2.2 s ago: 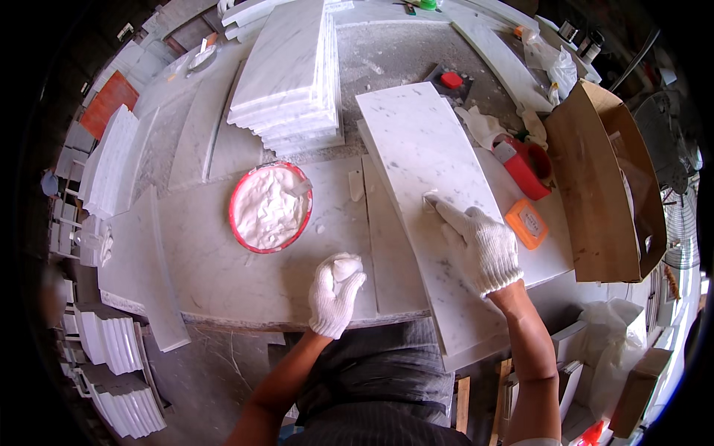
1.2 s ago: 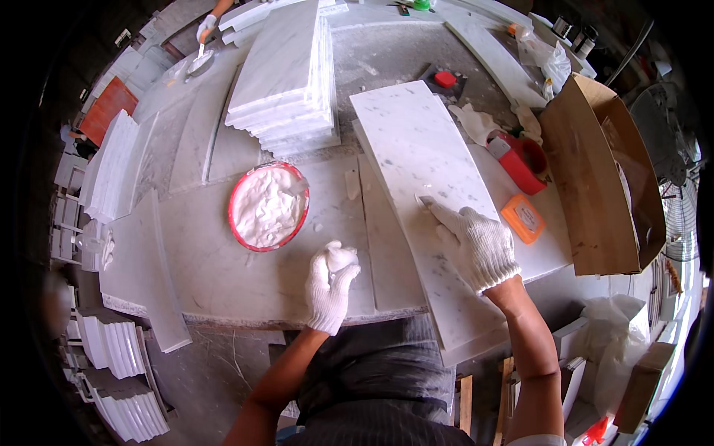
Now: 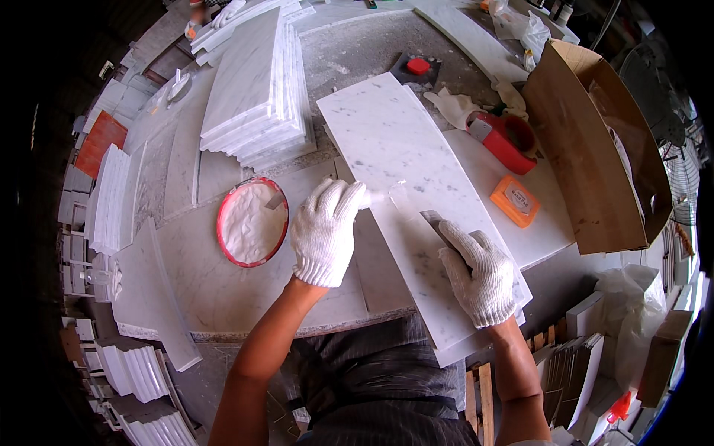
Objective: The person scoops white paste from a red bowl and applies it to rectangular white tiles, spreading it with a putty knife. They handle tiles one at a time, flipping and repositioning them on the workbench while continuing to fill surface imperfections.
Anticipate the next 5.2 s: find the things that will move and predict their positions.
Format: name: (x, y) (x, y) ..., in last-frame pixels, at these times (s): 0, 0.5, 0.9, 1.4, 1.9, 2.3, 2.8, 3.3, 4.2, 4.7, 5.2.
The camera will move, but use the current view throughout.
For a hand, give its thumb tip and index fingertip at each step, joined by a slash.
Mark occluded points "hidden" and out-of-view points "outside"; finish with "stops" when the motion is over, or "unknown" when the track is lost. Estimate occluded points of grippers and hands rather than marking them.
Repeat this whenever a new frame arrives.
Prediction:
flat metal putty blade: (434, 221) (434, 221) (433, 221) (433, 221) (435, 220) (414, 233) (273, 242) (269, 245) (438, 189) (429, 167) (420, 165)
small white squeeze bottle: (364, 198) (364, 197) (365, 197) (365, 197) (367, 197) (331, 213) (251, 286) (259, 284) (261, 290) (315, 290) (330, 290)
left hand: (347, 210)/(357, 186) (350, 210)/(360, 185) (351, 210)/(361, 186) (350, 209)/(361, 186) (351, 208)/(361, 184) (342, 223)/(322, 201) (265, 287)/(241, 279) (272, 287)/(248, 279) (274, 292)/(249, 281) (328, 291)/(315, 280) (343, 294)/(332, 285)
right hand: (446, 254)/(444, 220) (447, 254)/(446, 223) (448, 255)/(447, 226) (446, 254)/(444, 219) (446, 253)/(447, 221) (434, 263)/(431, 227) (290, 243)/(280, 232) (279, 246)/(275, 237) (456, 202)/(451, 187) (448, 182)/(448, 160) (436, 190)/(428, 166)

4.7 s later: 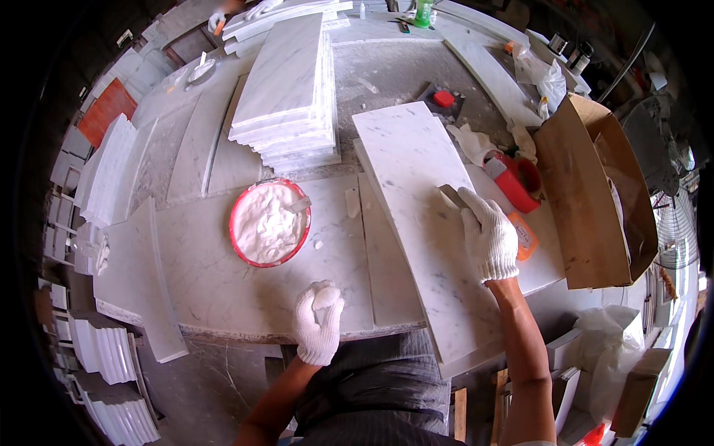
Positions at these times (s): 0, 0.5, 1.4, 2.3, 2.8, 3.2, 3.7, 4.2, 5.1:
flat metal putty blade: (452, 196) (445, 193) (441, 210) (442, 190) (442, 190) (450, 219) (453, 242) (453, 242) (463, 246)
small white squeeze bottle: (326, 298) (341, 300) (360, 269) (377, 253) (378, 226) (394, 196) (406, 186) (406, 186) (395, 186)
left hand: (338, 300)/(327, 288) (353, 305)/(344, 295) (372, 274)/(363, 257) (387, 261)/(376, 239) (386, 239)/(373, 212) (390, 203)/(391, 180) (394, 192)/(404, 171) (393, 192)/(405, 172) (392, 195)/(390, 171)
right hand: (467, 212)/(469, 192) (456, 218)/(451, 196) (460, 232)/(449, 211) (456, 218)/(449, 193) (462, 213)/(452, 192) (467, 247)/(463, 222) (465, 272)/(464, 249) (465, 273)/(466, 250) (466, 270)/(476, 241)

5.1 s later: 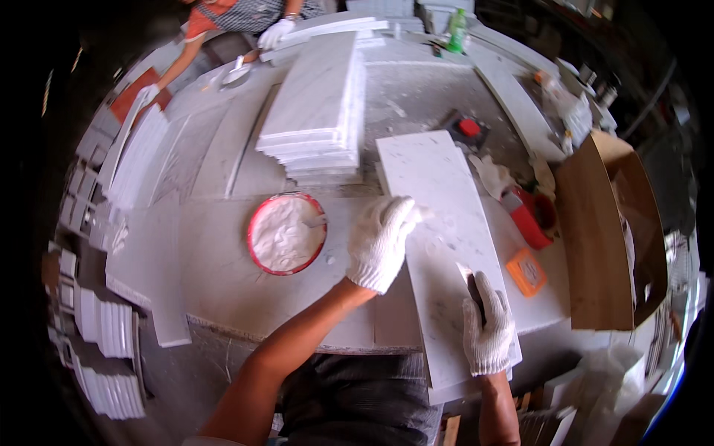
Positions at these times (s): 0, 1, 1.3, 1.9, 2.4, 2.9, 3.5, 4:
flat metal putty blade: (469, 279) (300, 240) (297, 244) (469, 247) (481, 235) (477, 231) (480, 223) (475, 220)
small white squeeze bottle: (411, 214) (315, 305) (314, 304) (310, 303) (339, 309) (356, 309) (359, 308) (385, 262)
left hand: (407, 222)/(407, 199) (325, 309)/(318, 299) (324, 308)/(317, 299) (321, 309)/(316, 302) (350, 316)/(343, 304) (366, 316)/(359, 303) (368, 314)/(363, 304) (393, 272)/(386, 253)
right hand: (469, 302)/(482, 275) (312, 248)/(302, 232) (309, 249)/(302, 235) (476, 267)/(477, 247) (493, 252)/(496, 232) (490, 255)/(489, 233) (489, 246)/(488, 223) (485, 245)/(484, 227)

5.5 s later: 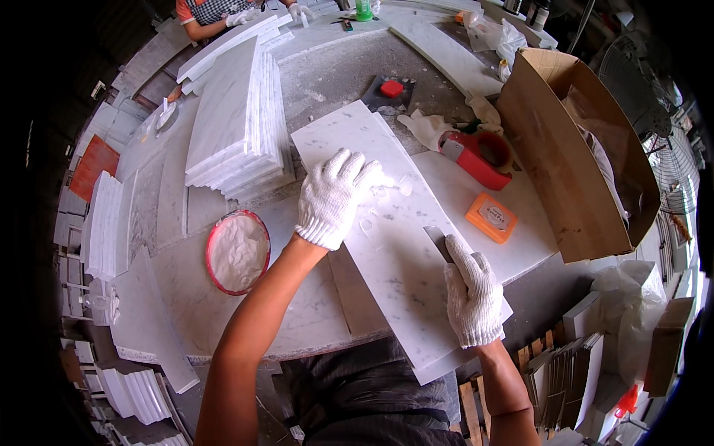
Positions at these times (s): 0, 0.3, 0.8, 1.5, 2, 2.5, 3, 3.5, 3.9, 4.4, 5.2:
flat metal putty blade: (438, 241) (439, 241) (448, 241) (534, 295) (323, 389) (386, 309) (398, 233) (399, 232) (400, 230) (391, 231) (384, 227)
small white squeeze bottle: (376, 178) (377, 178) (373, 179) (285, 269) (282, 289) (285, 291) (294, 296) (278, 290) (275, 289) (265, 294) (265, 294)
left hand: (361, 186)/(372, 164) (360, 186)/(372, 165) (359, 187)/(376, 168) (293, 276)/(279, 263) (290, 296)/(272, 285) (294, 300)/(268, 283) (300, 301)/(279, 286) (288, 301)/(272, 295) (283, 301)/(269, 294) (355, 337)/(342, 312) (414, 329)/(415, 311)
right hand: (451, 272)/(453, 241) (451, 271)/(453, 240) (462, 270)/(461, 242) (519, 323)/(543, 285) (344, 390)/(341, 377) (392, 346)/(396, 315) (412, 259)/(413, 228) (413, 257)/(415, 228) (414, 256)/(418, 228) (407, 258)/(405, 227) (393, 255)/(395, 224)

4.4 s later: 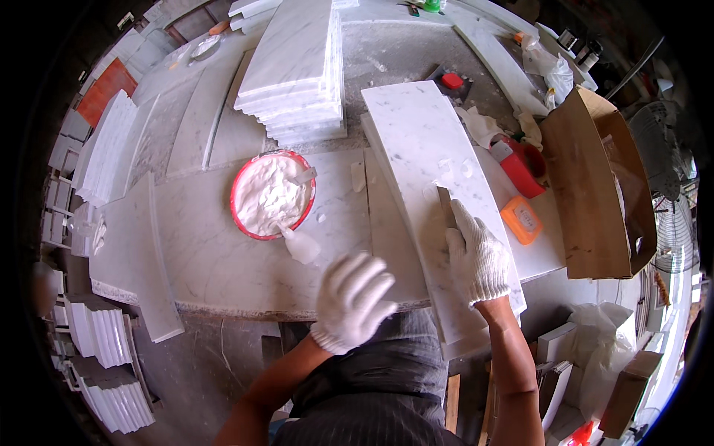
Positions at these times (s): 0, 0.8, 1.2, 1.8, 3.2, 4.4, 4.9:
flat metal putty blade: (446, 206) (440, 201) (431, 195) (464, 188) (452, 178) (444, 169) (474, 174)
left hand: (393, 303)/(387, 275) (443, 307)/(449, 288) (441, 307)/(447, 290) (443, 308)/(452, 293) (442, 303)/(450, 288) (446, 299)/(455, 285) (448, 301)/(452, 288)
right hand: (456, 234)/(459, 205) (445, 229)/(449, 201) (441, 221)/(443, 196) (467, 211)/(474, 182) (453, 196)/(456, 178) (450, 190)/(453, 167) (469, 192)/(478, 170)

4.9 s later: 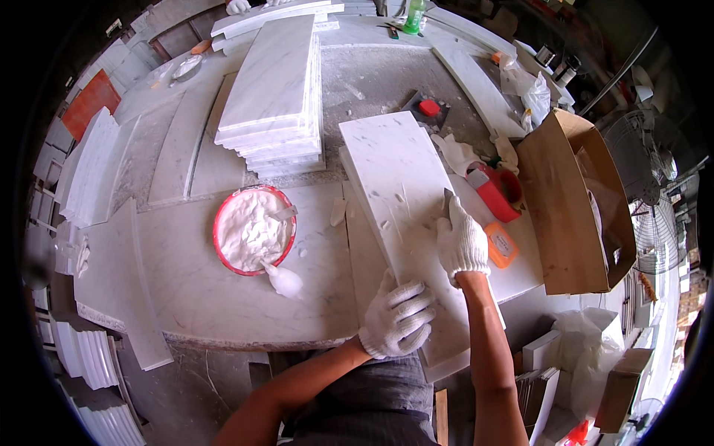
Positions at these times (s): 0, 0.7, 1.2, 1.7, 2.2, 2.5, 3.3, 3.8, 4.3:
flat metal putty blade: (448, 204) (439, 198) (423, 194) (453, 197) (466, 279) (466, 281) (518, 305) (486, 288) (473, 295)
left hand: (427, 326)/(430, 314) (428, 321)/(432, 311) (427, 323)/(432, 312) (429, 319)/(432, 312) (386, 214)/(395, 185) (369, 211)/(362, 208) (430, 318)/(429, 303) (435, 218)/(437, 197) (420, 198)/(416, 197)
right hand: (444, 222)/(453, 199) (439, 215)/(443, 195) (429, 209)/(432, 187) (456, 222)/(457, 199) (461, 305)/(479, 275) (459, 307)/(480, 276) (506, 318)/(503, 318) (479, 307)/(477, 306) (469, 310)/(472, 307)

